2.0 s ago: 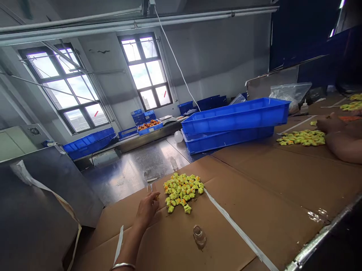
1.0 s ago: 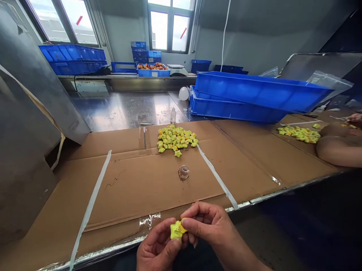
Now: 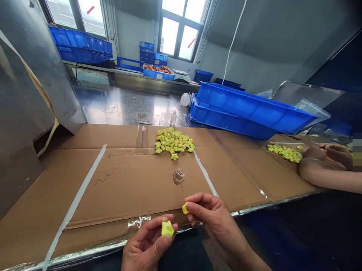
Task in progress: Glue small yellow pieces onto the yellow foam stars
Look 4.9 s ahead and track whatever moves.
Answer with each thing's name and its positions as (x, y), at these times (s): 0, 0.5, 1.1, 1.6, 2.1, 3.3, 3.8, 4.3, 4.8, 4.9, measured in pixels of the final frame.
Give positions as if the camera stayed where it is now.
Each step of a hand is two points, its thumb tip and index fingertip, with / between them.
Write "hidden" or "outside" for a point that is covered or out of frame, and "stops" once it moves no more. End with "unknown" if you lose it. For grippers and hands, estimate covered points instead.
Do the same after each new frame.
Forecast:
yellow foam star: (167, 230) (167, 230) (167, 231) (166, 231) (166, 231) (164, 225) (172, 222) stops
small yellow ring piece: (186, 209) (184, 169) (180, 170) (180, 171) (181, 171) stops
left hand: (172, 233)/(166, 220) (171, 233)/(166, 221) (172, 232)/(167, 222) (172, 232)/(168, 222) (172, 231)/(167, 222) (171, 226)/(165, 215) (177, 221)/(171, 212) stops
right hand: (186, 202)/(186, 202) (185, 166)/(183, 169) (182, 167)/(180, 171) (182, 168)/(181, 171) (182, 169)/(181, 171) (182, 166)/(184, 166) stops

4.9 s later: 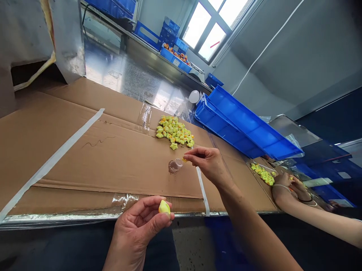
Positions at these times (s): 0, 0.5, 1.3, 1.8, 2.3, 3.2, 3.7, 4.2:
yellow foam star: (164, 208) (164, 209) (169, 207) (169, 211) (168, 212) (167, 215) (168, 219) (164, 216)
small yellow ring piece: (184, 160) (184, 162) (197, 176) (184, 206) (176, 205) (173, 209) (173, 213) (172, 209)
left hand: (171, 209)/(165, 200) (170, 209)/(164, 200) (177, 210)/(168, 196) (175, 220)/(162, 202) (176, 220)/(161, 204) (177, 222)/(162, 208) (178, 228)/(162, 215) (172, 223)/(162, 206)
right hand: (185, 155)/(184, 157) (184, 157)/(184, 159) (197, 171)/(199, 171) (183, 202)/(186, 201) (177, 201)/(178, 203) (171, 206)/(172, 207) (171, 210)/(171, 214) (172, 215)/(172, 193)

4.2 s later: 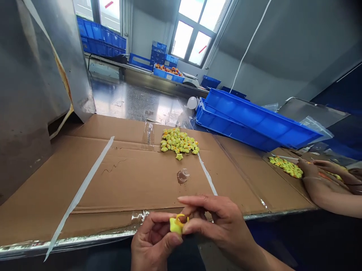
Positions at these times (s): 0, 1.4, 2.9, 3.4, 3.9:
yellow foam star: (176, 227) (175, 233) (167, 226) (175, 242) (178, 243)
small yellow ring piece: (180, 219) (182, 225) (163, 217) (176, 230) (180, 233)
left hand: (183, 232)/(174, 218) (182, 240)/(169, 229) (166, 230)/(164, 214) (175, 242)/(176, 224) (177, 248)/(177, 228)
right hand: (180, 225)/(178, 204) (213, 236)/(206, 235) (210, 253)/(196, 241) (208, 244)/(193, 237) (211, 244)/(197, 240)

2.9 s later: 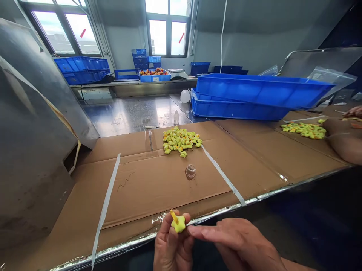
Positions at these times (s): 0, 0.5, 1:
yellow foam star: (179, 224) (188, 237) (190, 237)
small yellow ring piece: (174, 217) (187, 226) (191, 228)
left hand: (178, 228)/(175, 214) (187, 236)/(188, 220) (188, 241)/(189, 224)
right hand: (215, 240)/(198, 232) (214, 232)/(198, 229) (217, 231)/(202, 231)

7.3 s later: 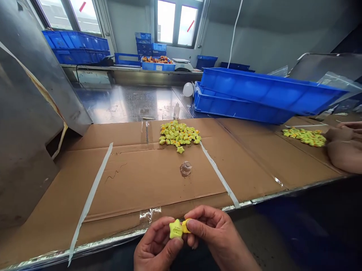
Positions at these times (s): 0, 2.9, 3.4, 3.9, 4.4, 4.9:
small yellow ring piece: (186, 226) (187, 162) (187, 164) (187, 164) (187, 165) (191, 164)
left hand: (182, 236)/(173, 218) (175, 231)/(170, 216) stops
right hand: (187, 219)/(186, 221) (189, 160)/(186, 163) (189, 160)/(185, 164) (190, 160)/(186, 164) (190, 161)/(186, 166) (192, 159)/(189, 162)

